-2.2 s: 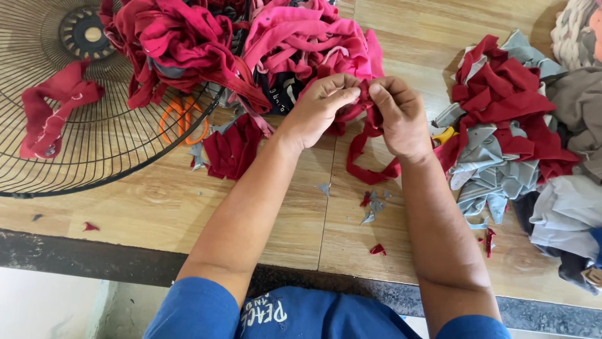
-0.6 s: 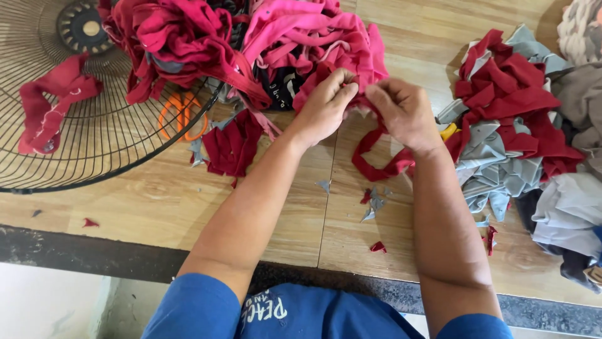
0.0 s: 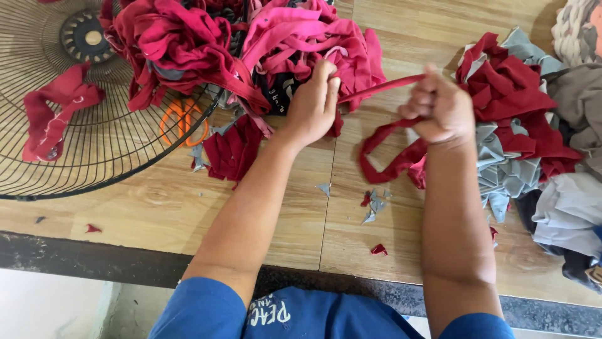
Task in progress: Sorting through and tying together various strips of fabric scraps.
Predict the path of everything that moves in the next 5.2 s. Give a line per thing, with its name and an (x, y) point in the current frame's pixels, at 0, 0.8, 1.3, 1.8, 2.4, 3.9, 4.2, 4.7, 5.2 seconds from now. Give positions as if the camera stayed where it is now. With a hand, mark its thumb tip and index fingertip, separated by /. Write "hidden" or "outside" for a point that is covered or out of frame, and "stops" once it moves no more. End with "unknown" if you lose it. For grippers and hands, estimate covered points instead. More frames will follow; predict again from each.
long red fabric strip: (386, 130) (357, 82) (396, 83) (380, 112) (356, 111) (352, 122) (352, 121) (351, 125) (355, 133)
left hand: (335, 82)/(332, 73) (350, 85)/(352, 78) (316, 70)/(309, 64) (342, 78)/(347, 76) (346, 85)/(342, 80) (354, 88)/(355, 88) (360, 89)/(361, 84) (355, 94)/(357, 88) (361, 105)/(367, 98)
right hand: (431, 68)/(439, 87) (349, 108)/(343, 118) (464, 63)/(469, 80) (406, 105)/(406, 111) (368, 100)/(370, 124) (370, 91)/(371, 86) (369, 93)/(370, 88) (363, 97)/(363, 91) (371, 102)/(372, 97)

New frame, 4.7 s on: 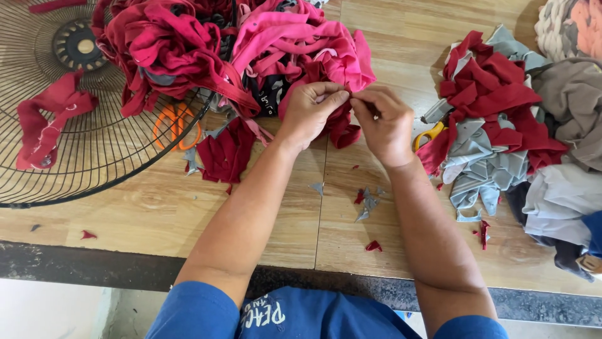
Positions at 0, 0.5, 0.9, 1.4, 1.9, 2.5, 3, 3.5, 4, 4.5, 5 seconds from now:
long red fabric strip: (343, 126) (348, 133) (353, 127) (352, 127) (348, 132) (356, 132) (373, 111) (372, 116) (387, 108) (383, 113) (375, 113)
left hand: (346, 96)/(348, 90) (352, 106)/(358, 99) (351, 98)/(358, 88) (350, 105)/(354, 97) (346, 101)/(349, 101) (351, 90)/(355, 94) (245, 46)/(247, 49) (357, 101)/(362, 75) (290, 60)/(288, 60) (317, 63)/(314, 49) (322, 78)/(320, 79)
right hand: (354, 98)/(353, 93) (362, 103)/(363, 98) (365, 104)/(361, 96) (358, 104)/(357, 100) (352, 111)/(353, 108) (370, 96)/(371, 94) (380, 103)/(381, 95) (378, 101)/(380, 94) (399, 96)/(397, 88) (390, 101)/(389, 92) (390, 101)/(385, 93)

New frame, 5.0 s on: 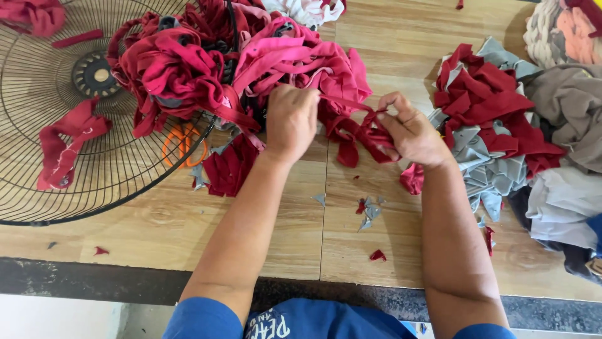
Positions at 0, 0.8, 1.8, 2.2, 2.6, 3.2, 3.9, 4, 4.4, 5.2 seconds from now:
long red fabric strip: (371, 127) (359, 134) (345, 148) (352, 127) (358, 129) (349, 133) (350, 130) (348, 131) (347, 134) (360, 141)
left hand: (318, 96)/(317, 98) (351, 127)/(351, 113) (345, 120)/(340, 86) (341, 110)/(328, 96) (353, 125)/(351, 101) (346, 115)/(347, 110) (347, 110)/(352, 114) (348, 110)/(350, 118) (346, 115)/(347, 114) (353, 125)/(355, 125)
right hand: (385, 115)/(379, 108) (373, 127)/(374, 108) (347, 114)/(353, 111) (372, 100)/(368, 107) (372, 100)/(369, 103) (353, 108)/(357, 109) (371, 103)/(367, 109) (369, 105)/(364, 110) (362, 110)/(356, 113) (370, 105)/(365, 108)

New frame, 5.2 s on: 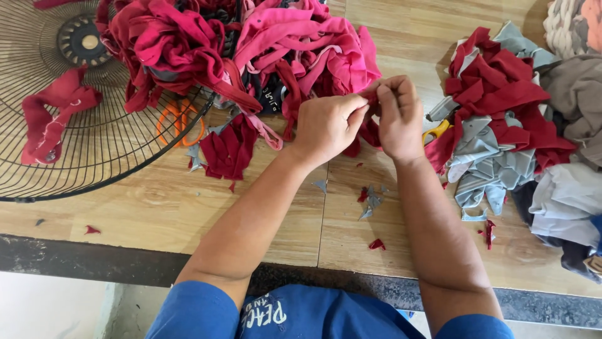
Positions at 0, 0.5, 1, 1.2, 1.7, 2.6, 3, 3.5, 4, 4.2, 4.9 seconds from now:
long red fabric strip: (368, 127) (354, 113) (353, 103) (353, 101) (344, 122) (354, 135) (349, 134) (354, 109) (361, 97) (365, 81) (340, 127)
left hand: (361, 109)/(364, 110) (343, 95)/(343, 88) (331, 87)/(326, 92) (337, 95)/(338, 100) (353, 108)/(355, 95) (368, 112)/(367, 103) (366, 115)/(370, 106) (344, 104)/(345, 105) (331, 87)/(325, 95) (294, 60)/(290, 68) (344, 83)/(351, 82)
right hand: (381, 88)/(375, 91) (379, 94)/(378, 86) (389, 87)/(391, 87) (388, 88)/(391, 85) (374, 90)/(377, 89) (387, 84)/(375, 107) (367, 99)/(365, 111) (374, 107)/(370, 107) (396, 96)/(392, 97) (433, 87)/(430, 95) (353, 102)/(349, 90)

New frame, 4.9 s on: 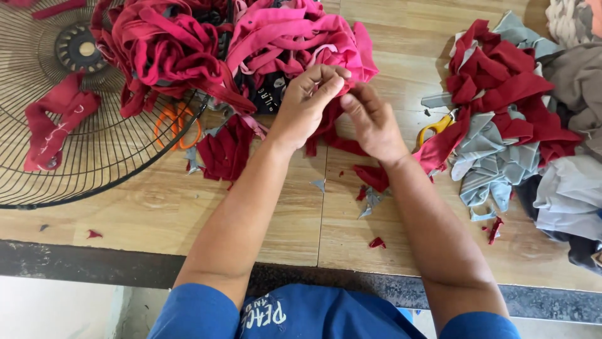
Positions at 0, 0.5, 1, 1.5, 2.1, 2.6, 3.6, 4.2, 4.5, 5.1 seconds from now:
long red fabric strip: (337, 127) (363, 142) (368, 149) (377, 147) (387, 129) (384, 178) (380, 79) (371, 146) (392, 119) (384, 99)
left hand: (339, 83)/(346, 81) (342, 106)/(357, 97) (363, 122)/(362, 122) (369, 120)/(358, 138) (351, 157)/(324, 166) (411, 95)/(394, 124) (317, 64)/(309, 86) (378, 111)/(361, 132) (382, 135)/(363, 151) (339, 107)/(339, 113)
right hand: (349, 101)/(345, 89) (365, 99)/(354, 108) (364, 89)/(373, 122) (370, 83)/(383, 117) (432, 68)/(439, 101) (391, 73)/(400, 111) (456, 60)/(452, 96) (395, 71)/(395, 49) (422, 66)/(414, 50) (456, 65)/(452, 48)

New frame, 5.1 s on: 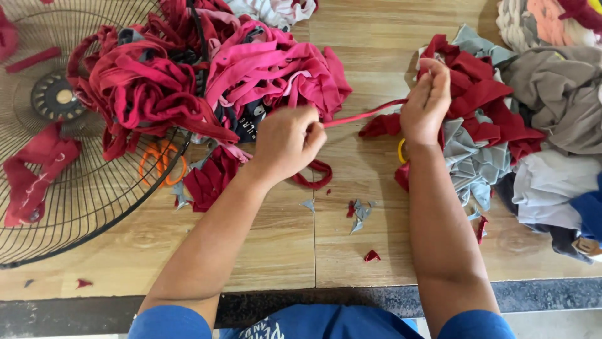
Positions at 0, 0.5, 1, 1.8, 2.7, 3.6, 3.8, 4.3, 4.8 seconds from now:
long red fabric strip: (362, 115) (341, 157) (385, 140) (353, 122) (361, 132) (368, 93) (354, 119) (341, 152) (358, 108)
left hand: (320, 127)/(320, 133) (350, 123)/(334, 152) (377, 173)/(360, 191) (335, 134)/(344, 102) (365, 152)/(363, 151) (294, 113)/(294, 98) (310, 112)/(313, 109) (330, 132)/(323, 145) (336, 126)/(328, 150)
right hand: (425, 76)/(418, 62) (347, 101)/(350, 73) (419, 73)/(411, 64) (381, 85)/(376, 68) (369, 88)/(366, 82) (462, 62)/(471, 53) (403, 73)/(405, 57) (327, 114)/(330, 137) (386, 74)/(396, 98)

